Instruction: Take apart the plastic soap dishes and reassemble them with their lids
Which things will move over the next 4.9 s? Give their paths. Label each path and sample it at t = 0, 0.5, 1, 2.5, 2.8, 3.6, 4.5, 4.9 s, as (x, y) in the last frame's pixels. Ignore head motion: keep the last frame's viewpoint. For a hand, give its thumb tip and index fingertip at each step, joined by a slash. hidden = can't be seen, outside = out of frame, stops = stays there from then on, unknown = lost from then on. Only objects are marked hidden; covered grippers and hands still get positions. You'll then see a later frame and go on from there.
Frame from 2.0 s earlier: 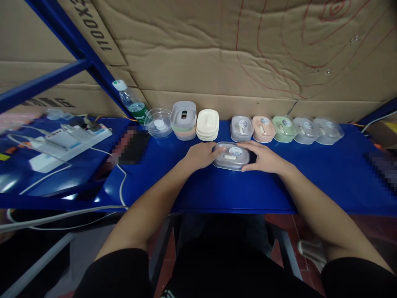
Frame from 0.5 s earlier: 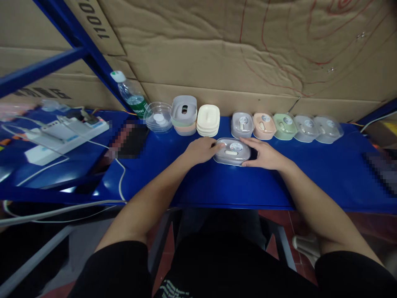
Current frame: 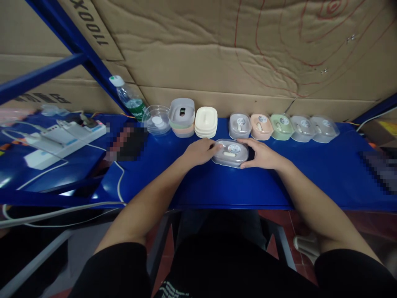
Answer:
grey soap dish with clear lid: (230, 153) (232, 153) (232, 154) (331, 151) (346, 155) stops
cream soap dish base: (206, 118) (206, 118) (206, 118) (206, 118) (205, 118) (233, 141) (228, 158) (229, 159)
grey slotted soap dish tray: (182, 111) (182, 111) (182, 111) (182, 111) (182, 111) (182, 111) (183, 109) (210, 103)
left hand: (222, 145)/(215, 152) (222, 145)/(216, 153) (223, 144)/(218, 151) (219, 148)/(215, 142) (216, 142)/(211, 127) (221, 149)/(217, 146) (187, 124)/(187, 122) (199, 119)/(195, 119)
right hand: (239, 169)/(234, 139) (238, 170)/(232, 140) (235, 169)/(227, 146) (324, 145)/(327, 138) (306, 127)/(316, 112) (250, 139)/(250, 127) (236, 161)/(233, 151) (241, 149)/(243, 128)

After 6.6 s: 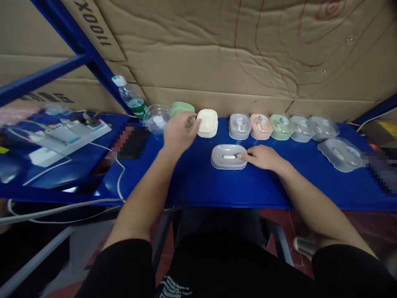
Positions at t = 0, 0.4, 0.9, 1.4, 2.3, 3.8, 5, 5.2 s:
grey slotted soap dish tray: (229, 156) (229, 156) (230, 157) (230, 159) (230, 159) (233, 160) (307, 158) (307, 158)
clear lid with sticker: (158, 118) (158, 117) (159, 118) (169, 87) (230, 149) (233, 156) (307, 155) (307, 155)
left hand: (197, 121)/(195, 118) (163, 130)/(160, 126) (161, 122)/(156, 119) (156, 92)/(157, 96) (219, 139)/(221, 139) (226, 149)/(219, 157) (217, 145)/(213, 138) (217, 145)/(213, 139)
right hand: (236, 155)/(252, 163) (237, 155)/(251, 162) (237, 156)/(251, 162) (240, 146)/(250, 153) (242, 144)/(251, 159) (235, 163)/(233, 149) (243, 155)/(243, 143) (242, 156)/(242, 144)

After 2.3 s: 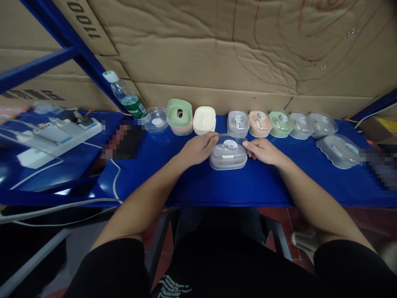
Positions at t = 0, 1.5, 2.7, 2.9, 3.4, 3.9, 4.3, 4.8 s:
grey slotted soap dish tray: (228, 160) (231, 159) (306, 156) stops
clear lid with sticker: (229, 147) (231, 155) (306, 154) stops
left hand: (218, 138)/(219, 137) (225, 148)/(217, 156) (215, 143)/(211, 137) (215, 144)/(211, 137) (212, 141)/(206, 129) (212, 142)/(206, 128) (212, 142)/(206, 129) (206, 136)/(204, 133)
right hand: (241, 142)/(250, 157) (233, 161)/(232, 148) (242, 154)/(242, 141) (241, 154)/(241, 143) (249, 152)/(255, 144) (251, 151)/(260, 150) (250, 150)/(258, 150) (244, 152)/(247, 148)

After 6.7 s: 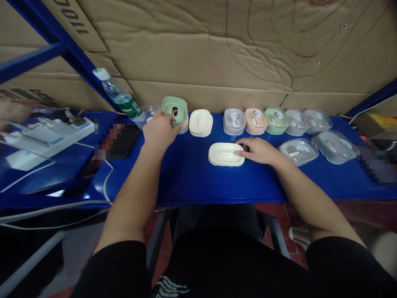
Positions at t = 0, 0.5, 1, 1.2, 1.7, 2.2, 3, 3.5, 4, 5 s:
green slotted soap dish tray: (174, 110) (182, 90) (230, 137) (227, 141) (226, 153) stops
clear lid with sticker: (150, 114) (150, 114) (150, 114) (150, 114) (150, 114) (150, 114) (152, 117) (144, 109) (218, 120) (223, 148)
left hand: (180, 127)/(174, 123) (182, 108)/(177, 110) (210, 125)/(212, 129) (209, 126)/(212, 137) (216, 145)/(211, 149) (190, 125)/(187, 120) (156, 131)/(154, 126) (148, 118)/(140, 114) (200, 118)/(197, 118) (212, 136)/(206, 151)
right hand: (236, 153)/(234, 146) (235, 151)/(235, 142) (241, 136)/(245, 143) (237, 139)/(247, 150) (233, 152)/(249, 160) (235, 144)/(248, 154) (234, 147)/(242, 149) (235, 148)/(241, 148) (241, 137)/(241, 128) (234, 143)/(246, 155)

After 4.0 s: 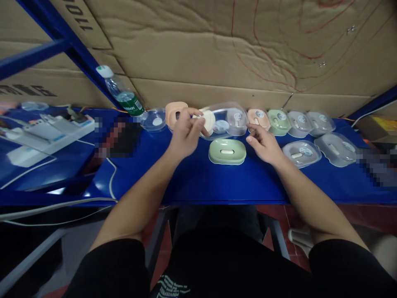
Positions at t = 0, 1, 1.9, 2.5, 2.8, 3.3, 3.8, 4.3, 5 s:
grey slotted soap dish tray: (302, 155) (302, 155) (302, 155) (310, 150) (323, 152) stops
clear lid with sticker: (303, 152) (303, 152) (303, 152) (311, 147) (324, 149) stops
green slotted soap dish tray: (227, 151) (226, 153) (229, 154) (231, 155) (250, 163) (292, 151) (298, 154) stops
clear lid with sticker: (224, 120) (226, 148) (229, 151) (231, 152) (252, 159) (293, 147) (300, 151) stops
cream soap dish base: (207, 123) (207, 123) (207, 123) (207, 123) (207, 123) (200, 121) (214, 129) (218, 156) (218, 156)
left hand: (204, 118)/(200, 117) (214, 137)/(208, 151) (216, 142)/(212, 150) (217, 144)/(216, 151) (235, 154)/(232, 164) (216, 142)/(212, 132) (215, 143)/(211, 138) (220, 158)/(206, 161) (183, 126)/(182, 126)
right hand: (245, 137)/(244, 129) (236, 143)/(249, 155) (268, 142)/(271, 143) (300, 153)/(294, 152) (243, 174)/(240, 156) (282, 161)/(284, 159) (230, 148)/(228, 139) (222, 169)/(220, 153) (223, 166)/(220, 153)

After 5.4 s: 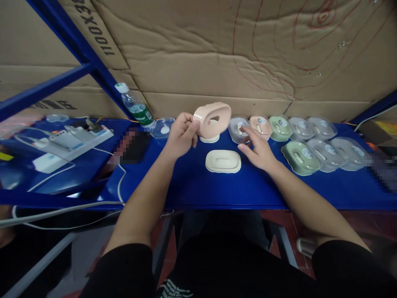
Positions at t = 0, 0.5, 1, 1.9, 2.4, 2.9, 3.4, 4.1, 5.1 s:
pink slotted soap dish tray: (212, 119) (224, 145) (224, 161) (223, 161) (223, 160) (223, 162) (226, 164) (229, 160) (275, 152)
clear lid with sticker: (163, 127) (163, 127) (163, 127) (165, 125) (175, 109) (225, 148) (225, 159) (229, 157) (275, 150)
left hand: (198, 119)/(195, 124) (211, 130)/(210, 143) (216, 154)/(212, 151) (169, 130)/(166, 129) (174, 110)/(165, 112) (216, 135)/(215, 141) (217, 148)/(213, 156) (222, 151)/(213, 159) (222, 152)/(222, 141)
right hand: (237, 146)/(238, 126) (236, 142)/(247, 153) (230, 158)/(247, 167) (230, 157)/(244, 166) (232, 153)/(246, 160) (238, 142)/(248, 155) (232, 153)/(248, 165) (240, 146)/(244, 145) (236, 162)/(244, 157)

